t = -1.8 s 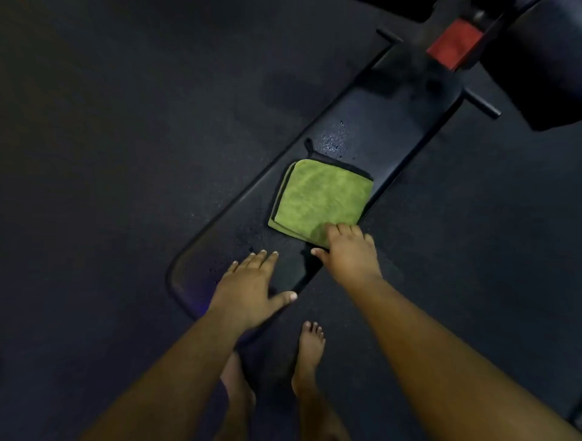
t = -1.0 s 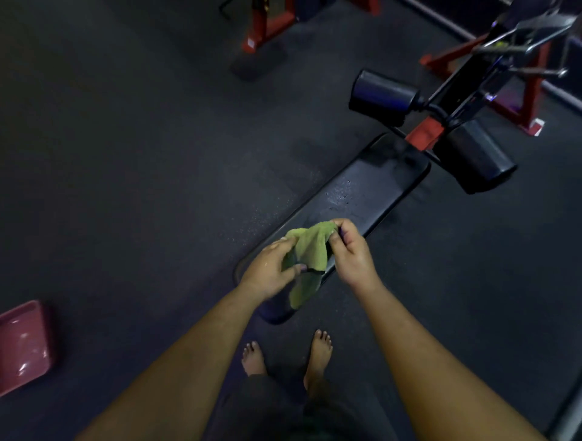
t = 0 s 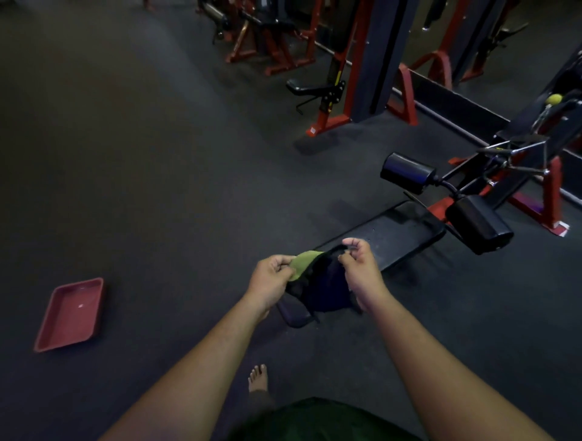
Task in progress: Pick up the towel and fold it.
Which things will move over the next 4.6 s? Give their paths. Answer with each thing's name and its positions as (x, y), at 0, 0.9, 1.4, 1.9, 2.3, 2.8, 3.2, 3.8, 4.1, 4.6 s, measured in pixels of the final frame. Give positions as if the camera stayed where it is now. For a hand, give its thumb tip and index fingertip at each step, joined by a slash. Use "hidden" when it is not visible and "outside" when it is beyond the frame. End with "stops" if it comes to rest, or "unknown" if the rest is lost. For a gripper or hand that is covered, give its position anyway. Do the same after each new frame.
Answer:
green towel with dark backing: (323, 277) (286, 307) (275, 330) (259, 307) (258, 247) (261, 285) (265, 280) (258, 281) (267, 293) (289, 308)
left hand: (290, 271)/(300, 264) (263, 288)/(264, 298) (283, 313)/(282, 292) (232, 261)/(233, 256) (188, 192)/(208, 185) (232, 259)/(223, 255) (239, 255)/(218, 229) (226, 245)/(222, 236) (233, 284)/(237, 273) (261, 302)/(247, 284)
right hand: (343, 257)/(342, 243) (304, 292)/(295, 287) (275, 292)/(283, 295) (308, 270)/(313, 266) (280, 267)/(282, 250) (294, 262)/(294, 255) (296, 275)/(308, 241) (278, 272)/(288, 255) (286, 268)/(289, 257) (301, 302)/(321, 290)

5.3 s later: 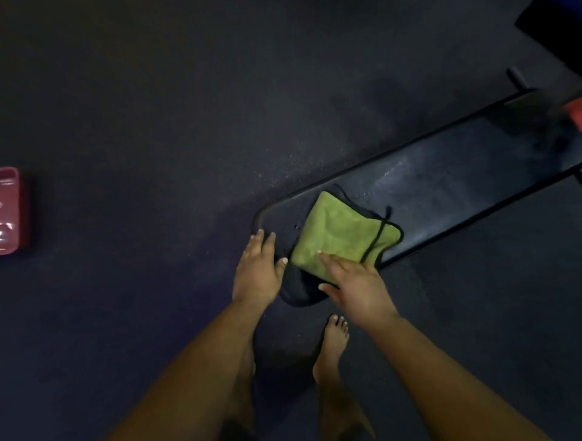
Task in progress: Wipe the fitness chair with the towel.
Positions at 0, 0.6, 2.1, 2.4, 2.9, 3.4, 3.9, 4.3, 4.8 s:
green towel with dark backing: (343, 235) (310, 205) (357, 213) (384, 173) (418, 199) (448, 213) (422, 204) (418, 189) (423, 156)
left hand: (284, 255)/(269, 230) (278, 254)/(261, 229) (309, 231)/(301, 199) (314, 233)/(302, 199) (315, 234)/(302, 200) (360, 216)/(350, 185) stops
right hand: (325, 279)/(326, 242) (281, 215)/(283, 190) (328, 213)/(339, 186) (347, 174)/(361, 155) (388, 202)/(410, 180) (432, 208)/(463, 199) (394, 210)/(409, 179) (380, 201)/(398, 172) (383, 161)/(391, 143)

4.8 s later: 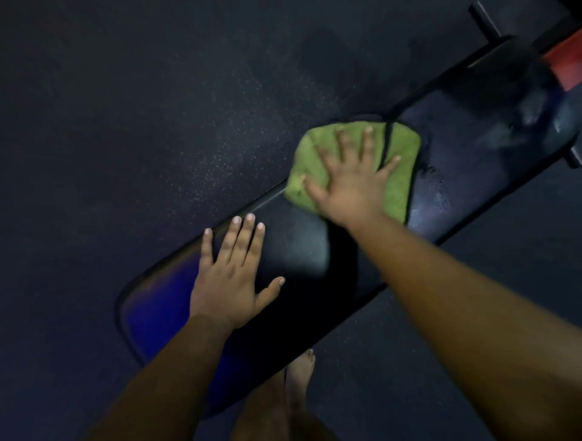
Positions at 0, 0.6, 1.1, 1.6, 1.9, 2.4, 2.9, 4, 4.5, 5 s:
green towel with dark backing: (355, 171) (385, 178) (477, 161) (515, 156) (494, 166) (547, 112) (483, 106) outside outside outside
left hand: (278, 275)/(254, 224) (282, 270)/(260, 223) (343, 229)/(324, 181) (381, 208)/(361, 161) (423, 168)/(405, 120) (423, 165)/(405, 115) (423, 164)/(402, 116) outside outside outside
right hand: (297, 187)/(311, 153) (340, 205)/(358, 164) (440, 173)/(465, 141) (496, 160)/(532, 145) (454, 187)/(485, 162) (512, 97)/(553, 75) (451, 124)/(454, 88) outside outside outside

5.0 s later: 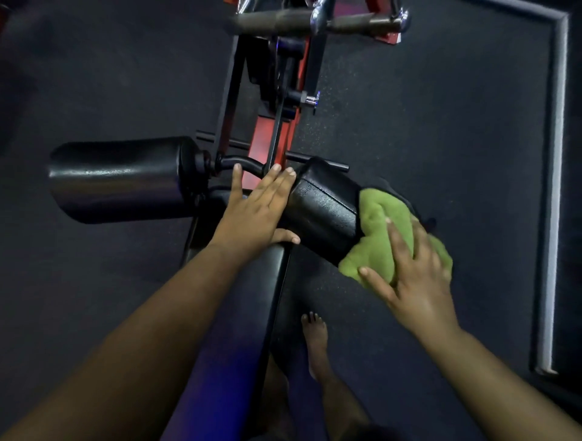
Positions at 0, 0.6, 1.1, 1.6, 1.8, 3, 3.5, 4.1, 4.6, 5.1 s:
green towel with dark backing: (393, 238) (372, 209) (345, 176) (371, 200) (349, 187) (354, 193) (379, 218) (374, 213) (196, 155) (123, 155)
left hand: (298, 238)/(285, 170) (303, 252)/(295, 171) (320, 247)/(300, 165) (319, 240)/(293, 155) (306, 253)/(293, 171) (310, 260)/(288, 180) (318, 245)/(293, 160) (309, 241)/(289, 167) (180, 227)/(120, 169) (136, 222)/(49, 180)
right hand: (359, 262)/(385, 216) (351, 227)/(367, 191) (343, 163)/(348, 162) (321, 187)/(333, 161) (334, 188)/(342, 163) (308, 181)/(323, 152) (334, 210)/(351, 178) (362, 247)/(366, 207) (174, 178)/(181, 122) (82, 189)/(65, 146)

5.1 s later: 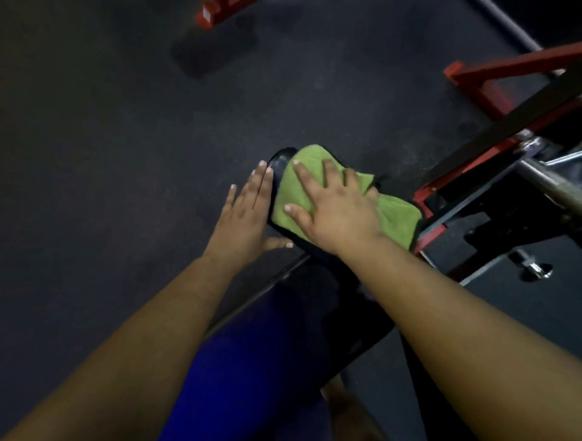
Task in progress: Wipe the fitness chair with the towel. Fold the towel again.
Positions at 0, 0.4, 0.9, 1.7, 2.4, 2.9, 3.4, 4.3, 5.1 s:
green towel with dark backing: (338, 199) (371, 230) (347, 203) (350, 217) (356, 213) (351, 214) (365, 202) (376, 179) (386, 256)
left hand: (293, 246)/(265, 171) (292, 238)/(274, 154) (288, 242)/(273, 164) (271, 248)/(277, 173) (277, 211)/(311, 159) (283, 229)/(291, 142) (291, 206)/(306, 135) (304, 210)/(282, 133) (285, 329)/(261, 223)
right hand: (289, 203)/(302, 160) (350, 254)/(356, 211) (309, 193)/(324, 164) (306, 249)/(330, 198) (315, 232)/(336, 194) (298, 175)/(326, 151) (317, 202)/(338, 168) (301, 155)/(325, 150) (337, 295)/(348, 259)

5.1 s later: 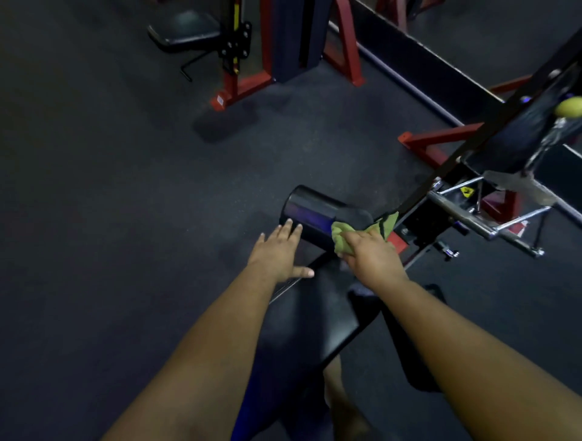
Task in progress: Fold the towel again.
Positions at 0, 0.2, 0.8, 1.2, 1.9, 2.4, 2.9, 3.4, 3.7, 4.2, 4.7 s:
green towel with dark backing: (361, 235) (333, 299) outside outside hidden hidden hidden hidden hidden hidden hidden
left hand: (312, 278)/(295, 225) (298, 348)/(267, 284) outside outside unknown
right hand: (339, 256)/(343, 240) (322, 301)/(330, 280) outside outside unknown

